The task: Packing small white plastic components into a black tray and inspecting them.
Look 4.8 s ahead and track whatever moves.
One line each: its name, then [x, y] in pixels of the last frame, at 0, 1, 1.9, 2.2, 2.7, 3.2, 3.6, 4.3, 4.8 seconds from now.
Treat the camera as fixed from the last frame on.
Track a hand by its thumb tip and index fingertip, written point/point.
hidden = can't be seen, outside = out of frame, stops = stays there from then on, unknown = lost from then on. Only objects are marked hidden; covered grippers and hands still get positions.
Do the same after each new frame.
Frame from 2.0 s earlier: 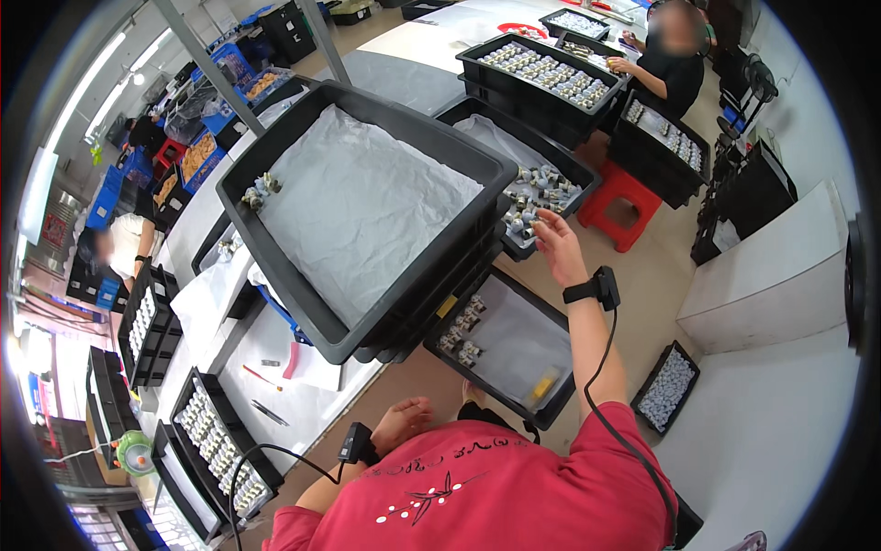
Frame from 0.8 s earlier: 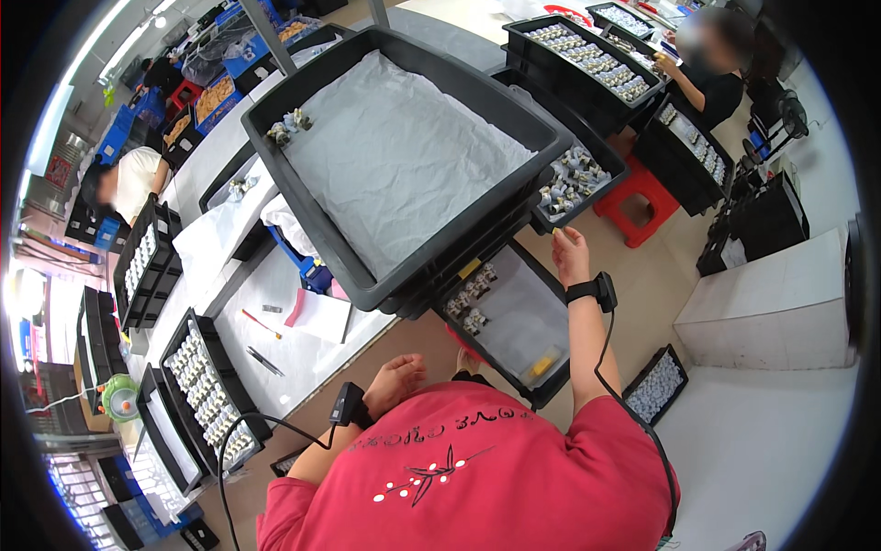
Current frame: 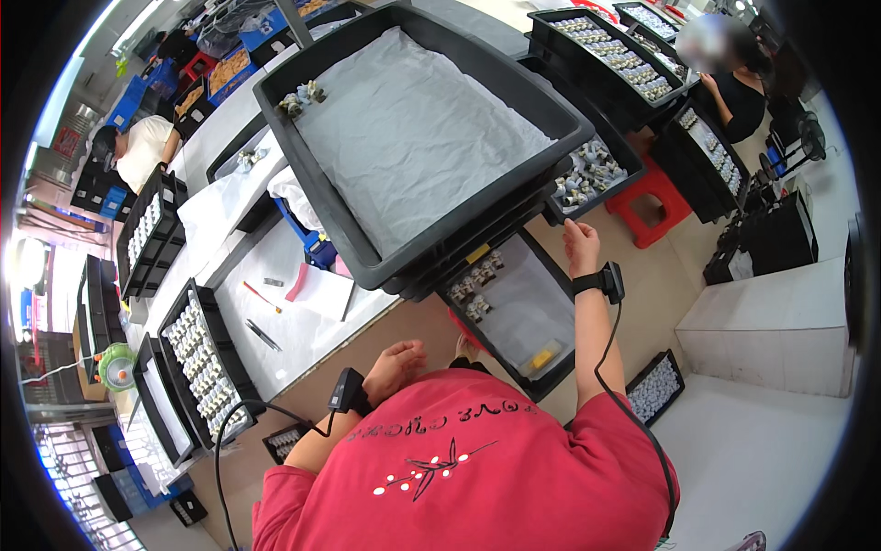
red plastic stool: hidden [404, 495] [435, 484] [430, 483] [391, 463] [373, 453] hidden hidden [344, 394]
left hand: [418, 349]/[422, 345] [338, 487]/[341, 488] [397, 499]/[408, 510] [363, 497]/[372, 502] [301, 494]/[309, 497] [275, 484]/[282, 485] [257, 440]/[263, 439] [238, 412]/[244, 409] [252, 429]/[256, 425]
right hand: [568, 218]/[574, 222] [376, 417]/[376, 410] [317, 441]/[316, 436] [266, 451]/[266, 443] [212, 456]/[212, 444] [214, 449]/[214, 439] [207, 449]/[208, 441] [202, 442]/[202, 431] [229, 431]/[224, 424]

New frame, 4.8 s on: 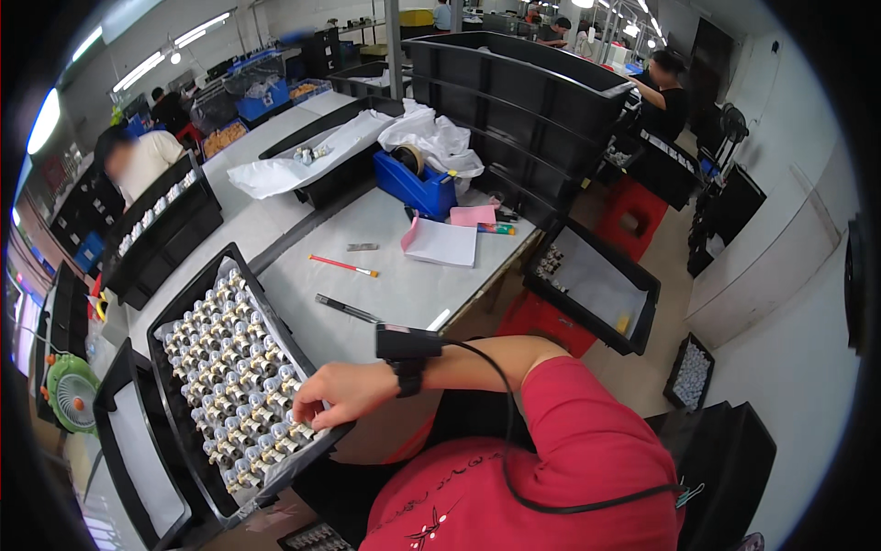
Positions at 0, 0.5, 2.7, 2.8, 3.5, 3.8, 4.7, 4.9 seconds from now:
black tray with white paper liner: [145, 452] [145, 452] [153, 506] [149, 502] [146, 496] [146, 496] [146, 496] [151, 510]
left hand: [293, 498]/[298, 493] [261, 527]/[266, 510] outside outside/[187, 550] [237, 508]/[227, 468] [231, 504]/[221, 468] [196, 530]/[166, 502] [195, 537]/[162, 515]
right hand: [321, 428]/[304, 419] [325, 433]/[312, 424] [278, 388]/[257, 364] [276, 389]/[257, 364] [276, 389]/[257, 359] [332, 500]/[305, 507] outside [233, 408]/[205, 387]

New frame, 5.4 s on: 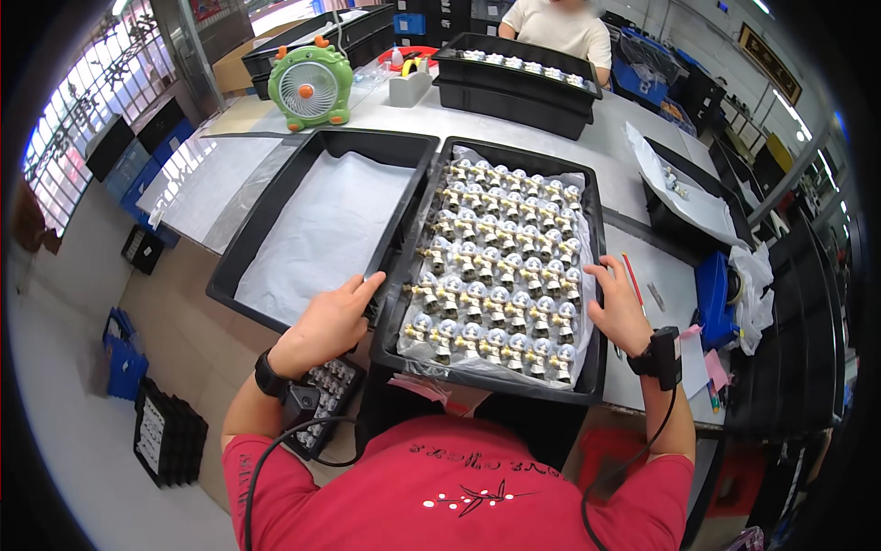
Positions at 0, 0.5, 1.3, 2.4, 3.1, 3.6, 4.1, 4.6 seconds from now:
left hand: [360, 318]/[377, 274] [408, 295]/[425, 255] [493, 275]/[502, 270] [451, 215]/[444, 172] [477, 206]/[480, 172] [477, 195]/[480, 172] [469, 190]/[484, 189] [471, 179]/[501, 185]
right hand: [601, 300]/[596, 268] [602, 259]/[595, 232] [490, 209]/[495, 185] [485, 196]/[494, 166] [477, 232]/[483, 174] [477, 225]/[484, 173] [485, 226]/[491, 164] [484, 229]/[506, 154]

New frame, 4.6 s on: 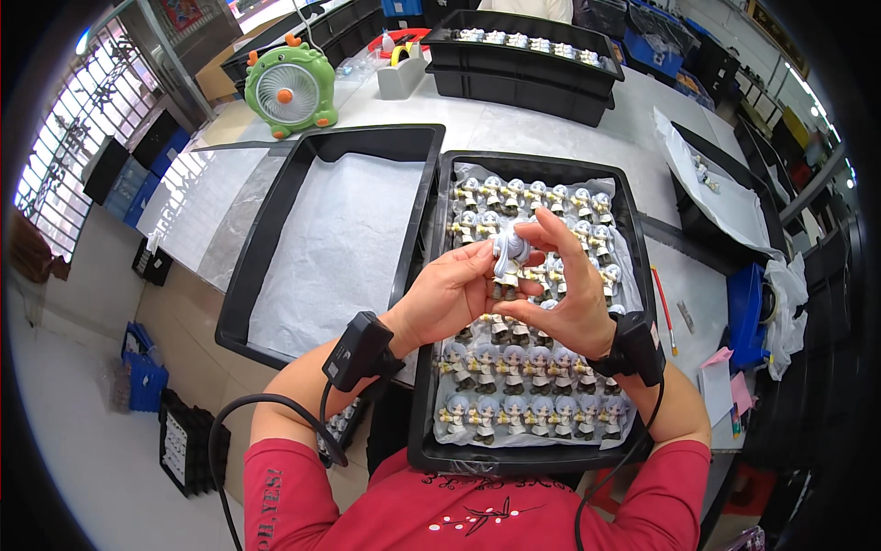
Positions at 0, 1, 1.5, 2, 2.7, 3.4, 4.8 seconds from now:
small white and gold figurine: [508, 263] [313, 158] [307, 165] [307, 173] stops
small white and gold figurine: [536, 233] [536, 233] [536, 233] [531, 227] [506, 268] [502, 267] [512, 263]
left hand: [489, 240]/[530, 240] [311, 161]/[308, 159] [318, 163]/[313, 163] [398, 127]/[403, 117] [492, 251]/[508, 228] [483, 250]/[497, 228] [495, 257]/[512, 236]
right hand: [508, 309]/[542, 211] [523, 266]/[523, 227] [524, 261]/[521, 230] [529, 238]/[537, 211] [497, 309]/[507, 233] [500, 311]/[506, 229] [509, 304]/[541, 211]

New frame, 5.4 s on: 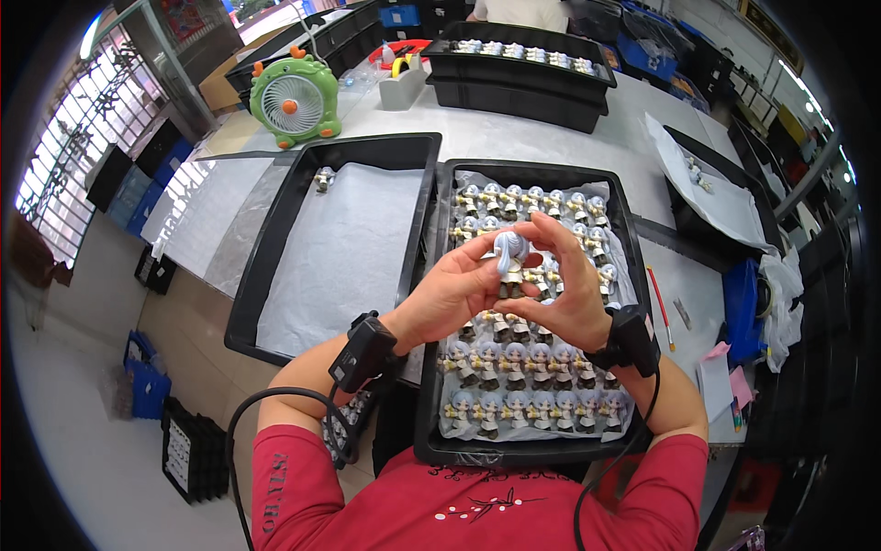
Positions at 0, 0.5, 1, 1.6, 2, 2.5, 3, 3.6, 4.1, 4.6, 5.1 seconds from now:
small white and gold figurine: [511, 263] [339, 156] [348, 168] [347, 179] stops
small white and gold figurine: hidden [558, 243] [558, 243] [558, 230] [520, 271] [512, 275] [514, 273] [517, 272] [515, 272] [517, 275] [528, 269]
left hand: [504, 259]/[527, 233] [344, 158]/[340, 155] [354, 170]/[347, 168] [433, 149]/[438, 137] [508, 259]/[529, 244] [495, 253]/[523, 249] [495, 250]/[515, 241] [494, 250]/[514, 240] [505, 262]/[510, 240] [501, 255]/[528, 251] [511, 259]/[540, 246]
right hand: [509, 309]/[539, 217] [531, 272]/[556, 201] [540, 255]/[551, 202] [553, 239]/[556, 214] [516, 289]/[524, 236] [513, 315]/[520, 239] [513, 311]/[525, 237] [519, 311]/[527, 237] [520, 306]/[523, 240] [522, 311]/[541, 233] [523, 312]/[557, 221]

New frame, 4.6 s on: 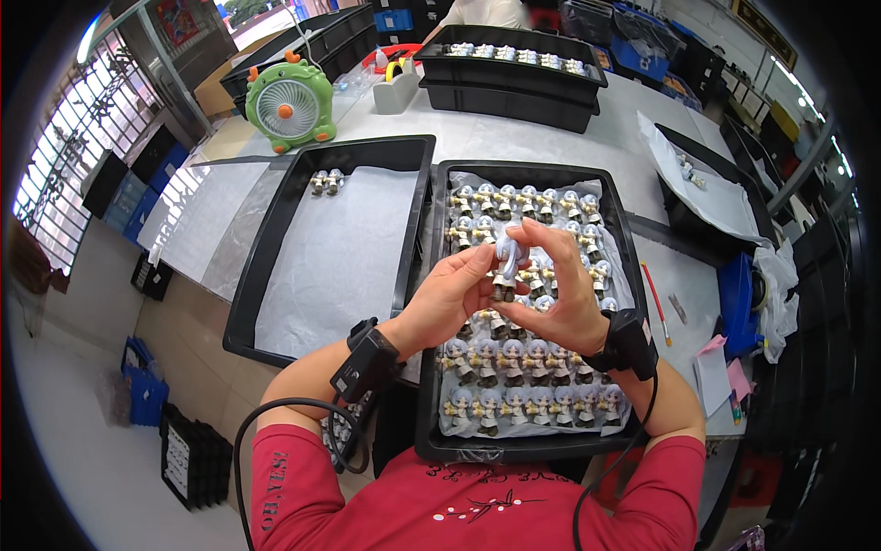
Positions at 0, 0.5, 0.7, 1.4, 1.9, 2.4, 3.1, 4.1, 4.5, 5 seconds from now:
small white and gold figurine: [505, 267] [516, 261] [509, 261] [341, 168] [346, 173] [347, 183] stops
small white and gold figurine: hidden hidden hidden hidden [568, 229] [567, 234] [512, 270] [509, 271] [513, 267] [512, 274]
left hand: [489, 249]/[514, 244] [498, 253]/[526, 239] [494, 255]/[522, 236] [344, 170]/[337, 166] [352, 174]/[342, 170] [454, 165]/[463, 156] [501, 261]/[518, 251] [511, 274]/[506, 238] [500, 265]/[502, 235] [494, 251]/[532, 251]
right hand: [512, 303]/[526, 225] [513, 304]/[542, 212] [507, 307]/[532, 214] [528, 262]/[540, 207] [553, 223]/[557, 193] [569, 238]/[571, 215] [509, 311]/[520, 236] [510, 311]/[517, 239] [518, 303]/[523, 235] [508, 317]/[535, 230]

